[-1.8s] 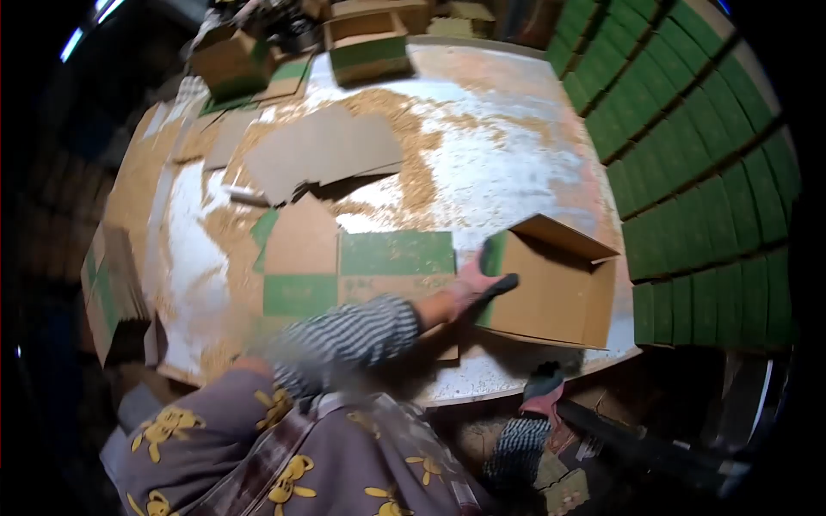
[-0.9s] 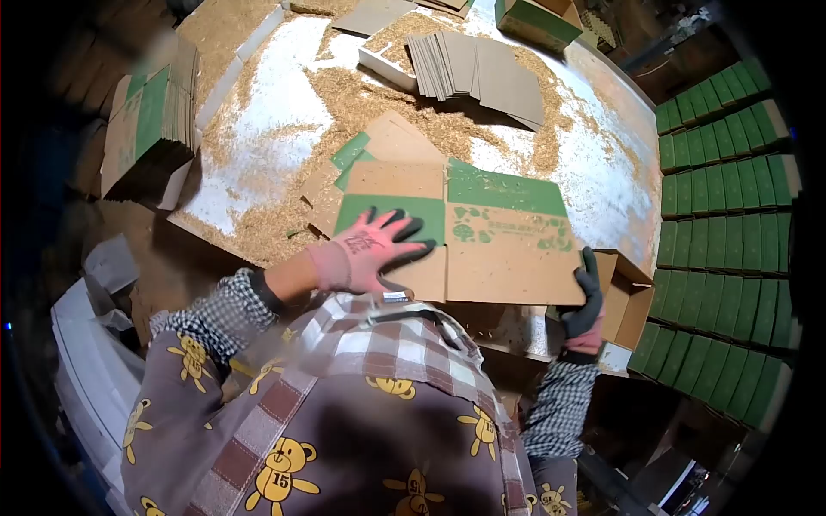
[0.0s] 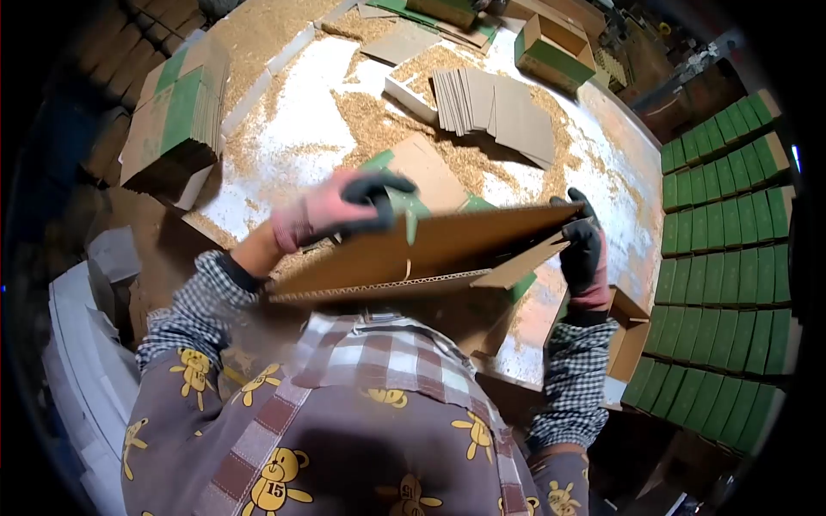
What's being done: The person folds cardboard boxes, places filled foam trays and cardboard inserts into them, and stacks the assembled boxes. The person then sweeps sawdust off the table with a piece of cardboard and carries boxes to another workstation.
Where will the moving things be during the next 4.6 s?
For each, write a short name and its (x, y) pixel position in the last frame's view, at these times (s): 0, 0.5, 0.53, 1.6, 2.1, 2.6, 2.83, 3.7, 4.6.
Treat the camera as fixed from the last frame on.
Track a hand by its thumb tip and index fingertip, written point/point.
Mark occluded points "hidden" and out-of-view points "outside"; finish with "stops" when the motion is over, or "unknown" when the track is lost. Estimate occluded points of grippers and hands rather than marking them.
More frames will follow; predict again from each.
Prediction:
green and brown cardboard box: (432, 255) (465, 247) (461, 242) (465, 257) (452, 257) (464, 253) (474, 235) (467, 238) (477, 204)
white foam tray filled with husks: (419, 83) (419, 83) (419, 83) (419, 83) (368, 105) (296, 152) (301, 148) (452, 213) (467, 220)
brown cardboard insert sheet: (523, 119) (523, 119) (523, 119) (523, 119) (523, 119) (523, 119) (523, 119) (523, 119) (575, 165)
left hand: (386, 231)/(413, 197) (365, 283)/(413, 238) (373, 286)/(418, 232) (459, 152)/(483, 133) (348, 143)/(360, 134) (257, 137)/(259, 136) (246, 152)/(251, 147) (432, 190)/(428, 148) (435, 198)/(437, 178)
right hand: (574, 224)/(571, 197) (521, 210)/(558, 183) (516, 206)/(547, 177) (502, 306)/(519, 272) (510, 280)/(520, 249) (520, 277)/(523, 242) (528, 262)/(530, 228) (525, 264)/(550, 213) (582, 165)/(586, 154)

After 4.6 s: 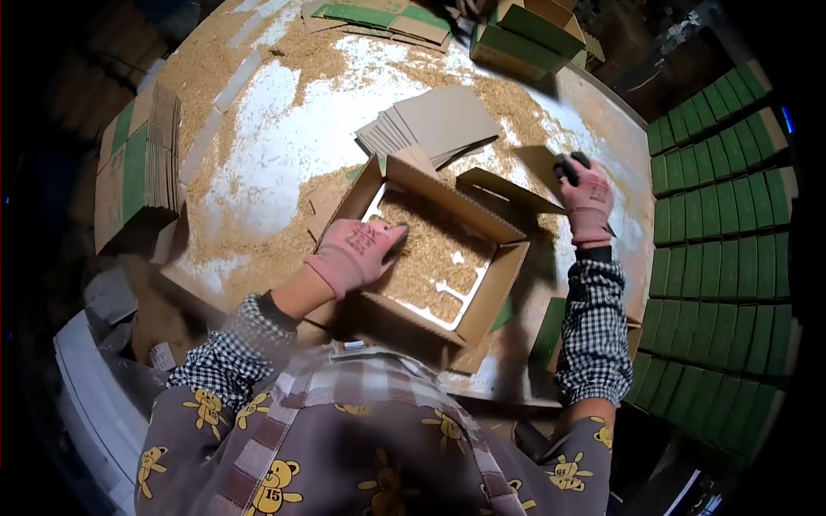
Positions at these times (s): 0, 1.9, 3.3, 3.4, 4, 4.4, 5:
green and brown cardboard box: (423, 258) (592, 331) hidden hidden (614, 346) stops
brown cardboard insert sheet: (549, 174) (621, 361) stops
stack of flattened green and brown boxes: (138, 170) (138, 170) (137, 172) (135, 174) (275, 189) (395, 252) (378, 247)
left hand: (383, 248)/(385, 224) (595, 337)/(572, 320) (100, 240)/(105, 229) (100, 241)/(104, 230) (177, 276)/(189, 254) (271, 263)/(283, 242) (295, 233)/(271, 190)
right hand: (553, 182)/(558, 167) (562, 377)/(576, 377) (160, 160)/(161, 177) (152, 161)/(150, 176) (371, 283)/(345, 268) (408, 347)/(444, 328) (502, 171)/(507, 167)

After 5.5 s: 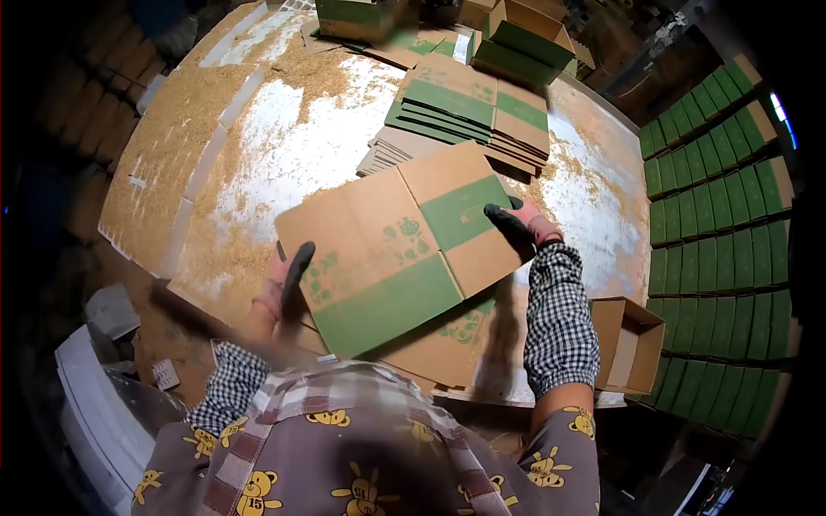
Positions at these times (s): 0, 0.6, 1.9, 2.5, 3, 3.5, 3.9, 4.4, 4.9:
stack of flattened green and brown boxes: (407, 252) (396, 289) (354, 250) stops
green and brown cardboard box: (407, 245) (393, 289) (290, 187) (401, 251) (371, 243) (284, 290) (279, 255) (393, 257) (351, 310)
white foam tray filled with husks: (165, 232) (165, 232) (165, 232) (165, 232) (165, 232) (165, 232) (165, 232) (158, 245) (288, 195)
left hand: (313, 246)/(314, 232) (308, 255)/(274, 212) (237, 138)/(273, 81) (351, 248)/(370, 214) (259, 244)/(288, 199) (232, 245)/(248, 171) (223, 335)/(223, 311) (139, 255)/(133, 256) (166, 209)/(178, 168)
right hand: (491, 208)/(494, 205) (463, 352)/(494, 331) (495, 294)/(532, 207) (515, 274)/(534, 241) (446, 195)/(477, 153) (340, 373)/(443, 333) (452, 303)/(472, 273) (478, 312)/(487, 257) (454, 294)/(475, 258)

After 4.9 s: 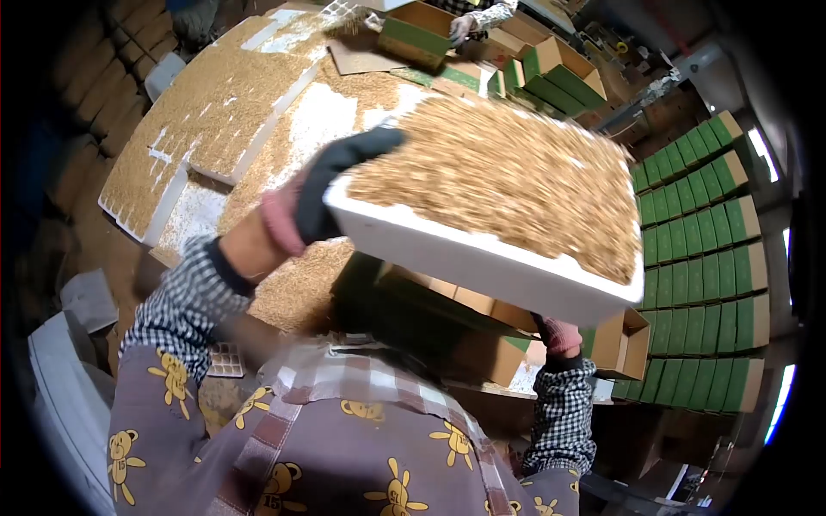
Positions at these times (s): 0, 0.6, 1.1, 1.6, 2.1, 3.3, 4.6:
green and brown cardboard box: (452, 310) (492, 313) (494, 238) (477, 235) (465, 245) (624, 338) (626, 335)
white foam tray filled with husks: (490, 206) (486, 226) (485, 235) hidden hidden hidden hidden
brown cardboard insert sheet: (521, 234) (521, 234) (513, 222) (484, 218) (449, 255) (449, 255) hidden
green and brown cardboard box: (547, 292) (547, 292) (547, 292) (547, 292) (547, 292) (547, 292) (473, 310)
left hand: (367, 185)/(391, 148) (417, 199)/(427, 170) (428, 194)/(445, 164) (438, 223)/(452, 197) (425, 206)/(413, 182) (596, 346)/(607, 330) (470, 228)/(467, 219)
right hand: (534, 296)/(546, 271) (522, 311)/(558, 242) (505, 247)/(516, 226) (470, 292)/(462, 266) (489, 276)/(507, 266) (617, 379)/(618, 369) (606, 257)/(599, 235)

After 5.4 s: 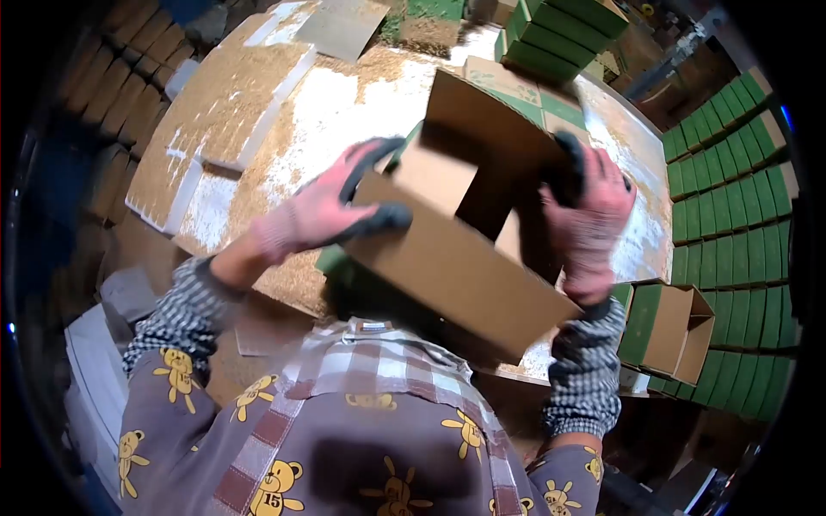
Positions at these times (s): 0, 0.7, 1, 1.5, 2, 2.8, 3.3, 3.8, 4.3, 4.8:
green and brown cardboard box: (471, 219) (486, 237) (468, 248) (494, 248) (476, 232) (436, 275) (445, 208) (445, 213) (443, 212) (444, 237)
white foam tray filled with husks: (239, 132) (239, 132) (239, 132) (254, 170) (303, 221) (422, 169) (404, 229) stops
brown cardboard insert sheet: (472, 140) (472, 140) (472, 140) (472, 140) (472, 140) (472, 140) (472, 140) (472, 140) (522, 165) (440, 181)
left hand: (390, 242)/(398, 167) (499, 352)/(508, 332) (259, 137)/(261, 113) (268, 188)/(266, 167) (254, 195)/(258, 185) (335, 143)/(360, 114) (376, 184)/(372, 154) (342, 178)/(338, 154) (339, 177)/(335, 155) (360, 161)/(369, 115)
right hand: (539, 191)/(563, 149) (562, 311)/(570, 289) (517, 279)/(532, 253) (531, 285)/(538, 247) (529, 253)/(525, 209) (500, 288)/(529, 224) (507, 144)/(514, 148) (557, 192)/(560, 198) (552, 174)/(555, 180) (463, 285)/(464, 270)

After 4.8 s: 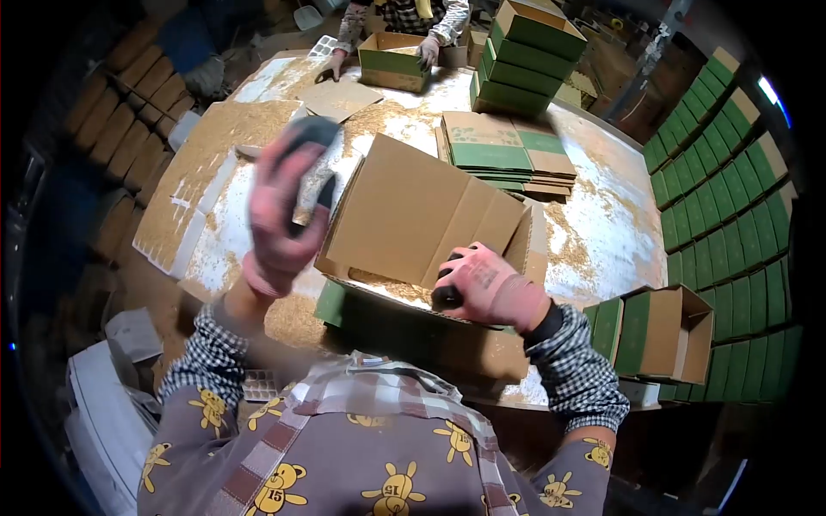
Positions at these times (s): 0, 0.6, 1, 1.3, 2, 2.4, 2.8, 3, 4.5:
green and brown cardboard box: (426, 264) (421, 252) (543, 250) (690, 293) (684, 318) (684, 318) (684, 318) (684, 318) hidden
brown cardboard insert sheet: (419, 217) (420, 258) (420, 258) (420, 258) hidden hidden hidden hidden hidden
green and brown cardboard box: (519, 295) (519, 295) (519, 295) (519, 295) (451, 291) (455, 297) (434, 294) (438, 277) (467, 270)
left hand: (343, 195)/(347, 157) (369, 236)/(367, 225) (427, 240)/(441, 235) (626, 285)/(614, 246) (413, 304)/(410, 261) (362, 261)/(391, 227) (399, 283)/(420, 256) (341, 294)/(391, 274) (265, 205)/(257, 181)
right hand: (447, 307)/(446, 293) (462, 271)/(499, 247) (613, 298)/(616, 267) (699, 399)/(699, 385) (536, 375)/(546, 362) (593, 283)/(619, 254) (547, 251)/(596, 205) (505, 237)/(560, 190) (498, 334)/(512, 302)

